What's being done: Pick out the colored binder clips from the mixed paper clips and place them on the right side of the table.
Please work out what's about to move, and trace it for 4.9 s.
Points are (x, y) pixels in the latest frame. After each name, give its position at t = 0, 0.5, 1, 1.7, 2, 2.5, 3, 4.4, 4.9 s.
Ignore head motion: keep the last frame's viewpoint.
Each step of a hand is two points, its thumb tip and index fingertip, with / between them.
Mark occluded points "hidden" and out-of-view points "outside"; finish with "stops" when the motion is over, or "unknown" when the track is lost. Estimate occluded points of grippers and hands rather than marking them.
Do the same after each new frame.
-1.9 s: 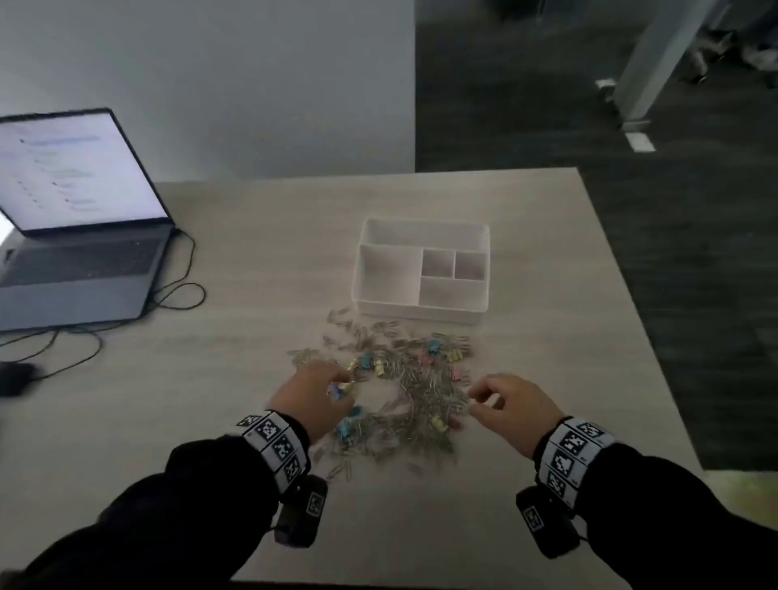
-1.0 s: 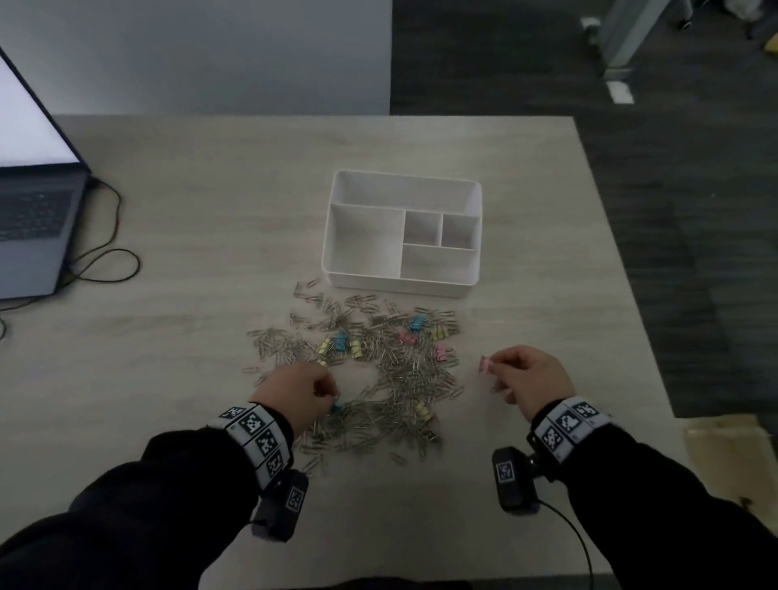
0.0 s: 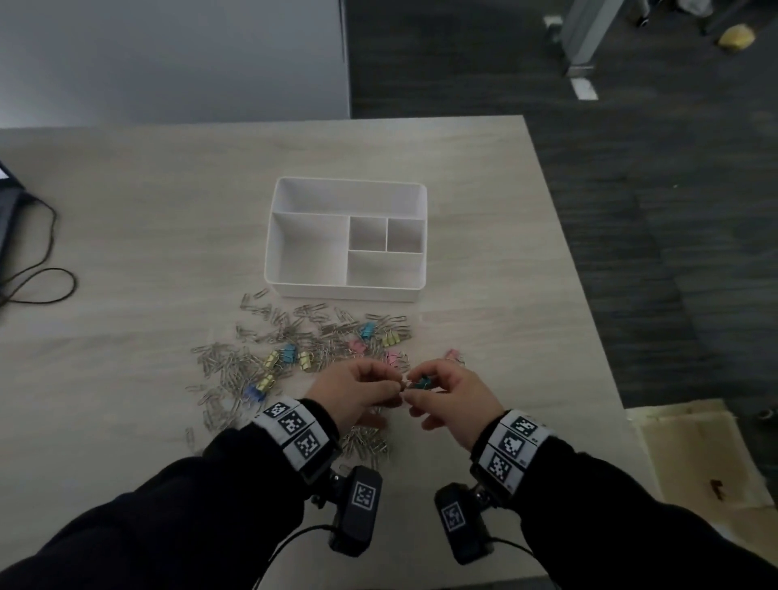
teal binder clip: (423, 382) (458, 362) (472, 357) (491, 350) (499, 348) stops
yellow binder clip: (391, 339) (391, 339) (391, 339) (391, 339) (387, 348) (442, 347) hidden hidden hidden
teal binder clip: (288, 354) (288, 354) (288, 354) (287, 361) (285, 361) (286, 352) (297, 354) (447, 346) (445, 341)
left hand: (397, 390)/(398, 383) (326, 380)/(331, 378) (292, 371)/(285, 325) (284, 367)/(292, 352) (275, 361)/(283, 357) (272, 356)/(276, 352) (282, 364)/(280, 362) (304, 381)/(305, 380) (270, 404)/(256, 372)
right hand: (407, 396)/(408, 381) (458, 361)/(450, 337) (391, 356)/(391, 351) (412, 338)/(408, 326) (390, 344)/(388, 343) (442, 341)/(443, 335) (371, 331)/(364, 330) (434, 356)/(431, 336) (408, 351)/(410, 332)

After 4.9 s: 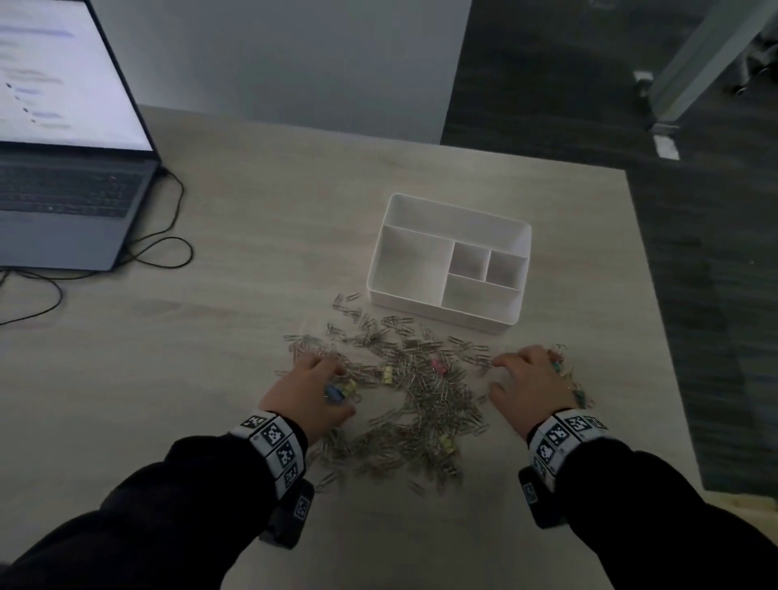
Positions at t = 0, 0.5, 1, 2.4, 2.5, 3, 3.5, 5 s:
pink binder clip: (439, 364) (443, 368) (395, 381) (570, 409) (570, 409) (570, 409) (570, 409) hidden
yellow binder clip: (446, 444) (446, 444) (446, 444) (446, 444) (446, 444) (444, 443) (572, 379) (572, 379)
dark blue binder clip: (333, 393) (334, 394) (335, 395) (477, 425) (482, 430) (556, 390) hidden hidden
yellow binder clip: (350, 388) (343, 384) (336, 380) (470, 416) (477, 427) hidden hidden hidden
left hand: (355, 405)/(344, 371) (349, 388)/(355, 387) (328, 385)/(332, 380) (462, 420)/(461, 410) (470, 431)/(469, 418) (440, 433)/(438, 419) (449, 432)/(451, 435) (310, 440)/(293, 380)
right hand: (493, 383)/(494, 364) (437, 369)/(434, 370) (400, 375)/(398, 376) (469, 439)/(467, 407) (482, 434)/(477, 423) (552, 394)/(550, 386) (511, 451)/(505, 439) (490, 416)/(495, 410)

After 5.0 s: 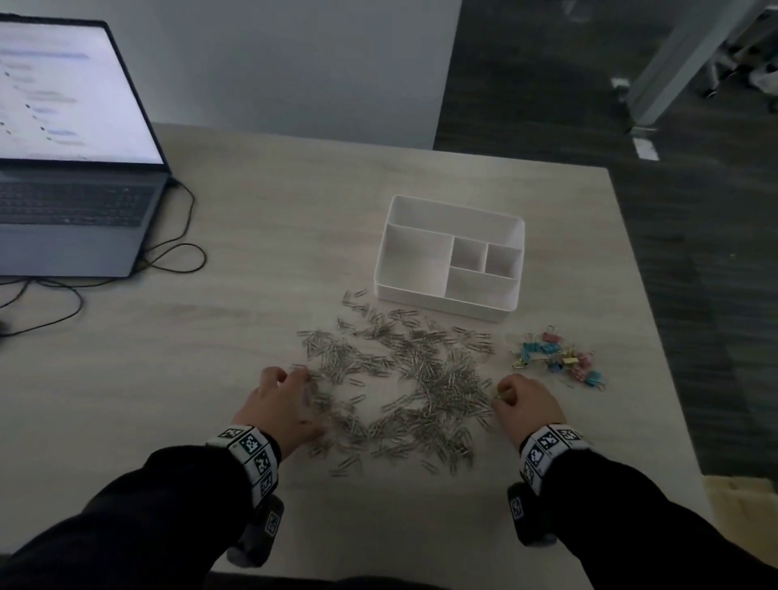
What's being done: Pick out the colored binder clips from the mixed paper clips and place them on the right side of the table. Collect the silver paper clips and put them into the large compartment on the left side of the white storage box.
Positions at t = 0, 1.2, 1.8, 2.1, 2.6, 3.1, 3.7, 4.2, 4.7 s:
bunch of silver paper clips: (411, 383) (397, 380) (392, 373) (395, 366) (395, 366) (393, 366) (407, 371) (418, 323) (413, 269)
left hand: (329, 426)/(308, 373) (337, 482)/(315, 445) (338, 390)/(317, 396) (324, 473)/(325, 476) (341, 370)/(342, 373) (352, 396)/(343, 317) (374, 369)/(381, 360) (401, 305)/(403, 303) (407, 257)/(408, 257)
right hand: (494, 398)/(499, 392) (421, 464)/(441, 421) (383, 464)/(388, 471) (363, 427)/(361, 426) (476, 409)/(479, 420) (425, 390)/(453, 357) (434, 377)/(428, 371) (442, 325)/(443, 323) (421, 263)/(418, 264)

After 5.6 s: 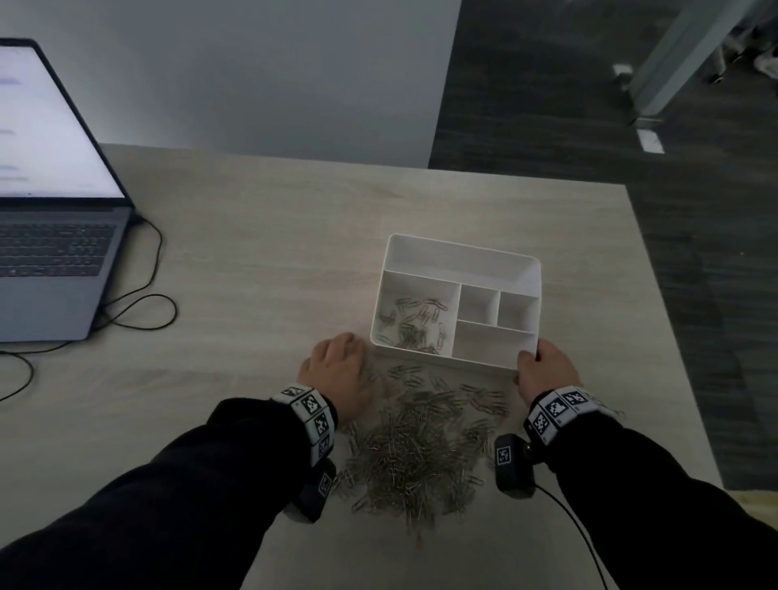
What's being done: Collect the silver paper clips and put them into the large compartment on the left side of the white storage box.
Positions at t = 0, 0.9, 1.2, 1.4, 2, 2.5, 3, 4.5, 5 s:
white storage box: (457, 303) (394, 286) stops
bunch of silver paper clips: (416, 448) (416, 448) (399, 447) (394, 449) (387, 432) (371, 405) (348, 307) (398, 456) (396, 450)
left hand: (372, 383)/(363, 341) (346, 424)/(322, 372) (354, 442)/(347, 392) (346, 460)/(320, 382) (364, 433)/(369, 403) (345, 389)/(344, 387) (341, 289)/(338, 286) (352, 440)/(348, 417) (386, 487)/(385, 400)
right hand: (524, 353)/(515, 356) (471, 373)/(483, 372) (426, 423)/(434, 394) (409, 421)/(430, 374) (400, 438)/(395, 417) (393, 404)/(389, 403) (361, 299)/(355, 295) (431, 442)/(450, 392) (408, 499)/(417, 423)

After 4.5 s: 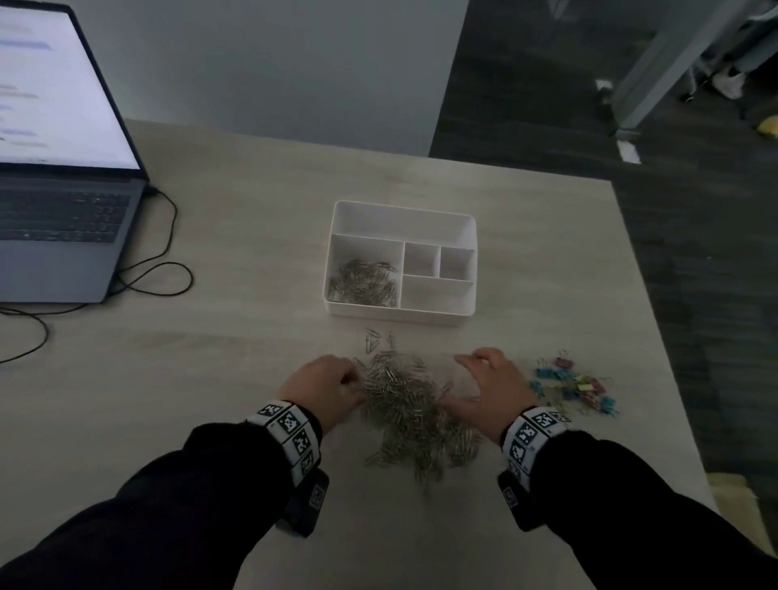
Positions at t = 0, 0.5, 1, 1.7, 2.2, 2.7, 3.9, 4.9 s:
bunch of silver paper clips: (408, 411) (406, 407) (399, 402) (363, 274) (362, 275) (395, 418) (416, 428) (392, 414)
left hand: (366, 396)/(360, 378) (398, 439)/(395, 362) (382, 399)/(387, 383) (346, 274)/(351, 267) (348, 253)/(358, 253) (348, 320)/(357, 316) (398, 393)/(392, 333) (379, 446)/(350, 364)
right hand: (440, 397)/(454, 355) (418, 450)/(424, 384) (410, 406)/(409, 393) (373, 281)/(375, 279) (369, 267)/(364, 265) (398, 359)/(390, 337) (468, 417)/(465, 388) (410, 440)/(423, 375)

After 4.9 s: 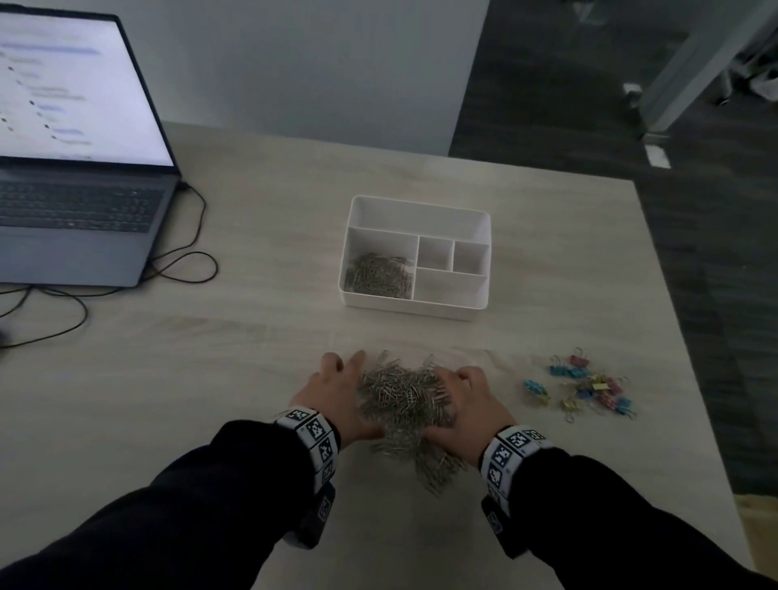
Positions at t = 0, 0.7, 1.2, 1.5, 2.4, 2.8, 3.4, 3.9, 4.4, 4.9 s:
bunch of silver paper clips: (404, 404) (400, 402) (387, 322) (372, 263) (405, 421) (407, 407) (410, 418) (404, 412) (395, 378) (376, 259)
left hand: (389, 433)/(364, 353) (382, 395)/(389, 382) (376, 312)/(382, 308) (366, 248)/(371, 246) (353, 363)/(350, 337) (410, 436)/(394, 363) (403, 453)/(387, 365) (386, 415)/(391, 400) (379, 372)/(381, 368) (365, 253)/(366, 248)
right hand: (421, 429)/(436, 368) (414, 399)/(409, 392) (394, 324)/(391, 321) (384, 267)/(381, 265) (452, 366)/(447, 343) (417, 426)/(418, 376) (424, 461)/(425, 392) (417, 425)/(409, 410) (416, 373)/(407, 368) (389, 266)/(386, 260)

